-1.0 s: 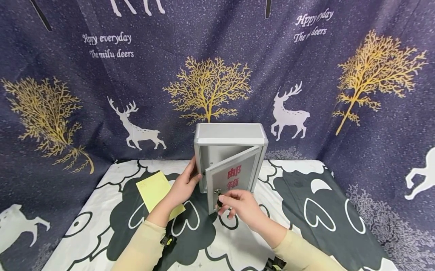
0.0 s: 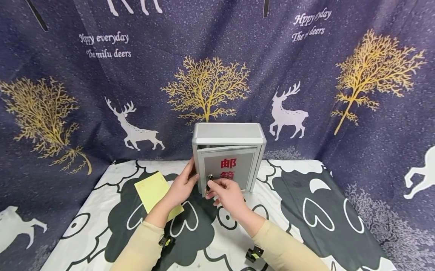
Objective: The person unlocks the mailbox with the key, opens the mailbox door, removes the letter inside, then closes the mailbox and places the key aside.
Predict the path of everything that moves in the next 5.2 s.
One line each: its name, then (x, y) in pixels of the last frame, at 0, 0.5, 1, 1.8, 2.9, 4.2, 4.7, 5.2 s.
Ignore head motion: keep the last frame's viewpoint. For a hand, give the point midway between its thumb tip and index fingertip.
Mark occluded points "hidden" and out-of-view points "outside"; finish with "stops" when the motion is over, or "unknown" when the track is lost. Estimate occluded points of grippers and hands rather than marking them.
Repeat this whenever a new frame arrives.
black-headed mailbox keys: (209, 184) (208, 181) (208, 179) (207, 179) (210, 177) (210, 177) (210, 182) (211, 202)
right hand: (207, 184) (205, 180) (205, 178) (204, 180) (207, 178) (208, 179) (207, 186) (208, 202)

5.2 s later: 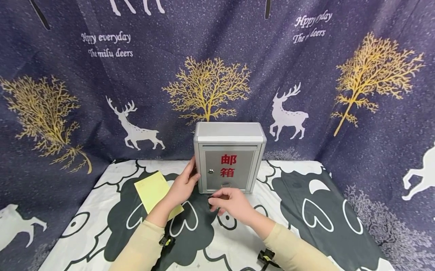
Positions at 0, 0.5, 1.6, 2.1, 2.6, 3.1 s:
black-headed mailbox keys: (211, 202) (217, 213) (227, 209) (228, 214) stops
right hand: (208, 202) (214, 210) (227, 211) (234, 210) (244, 205) (254, 194)

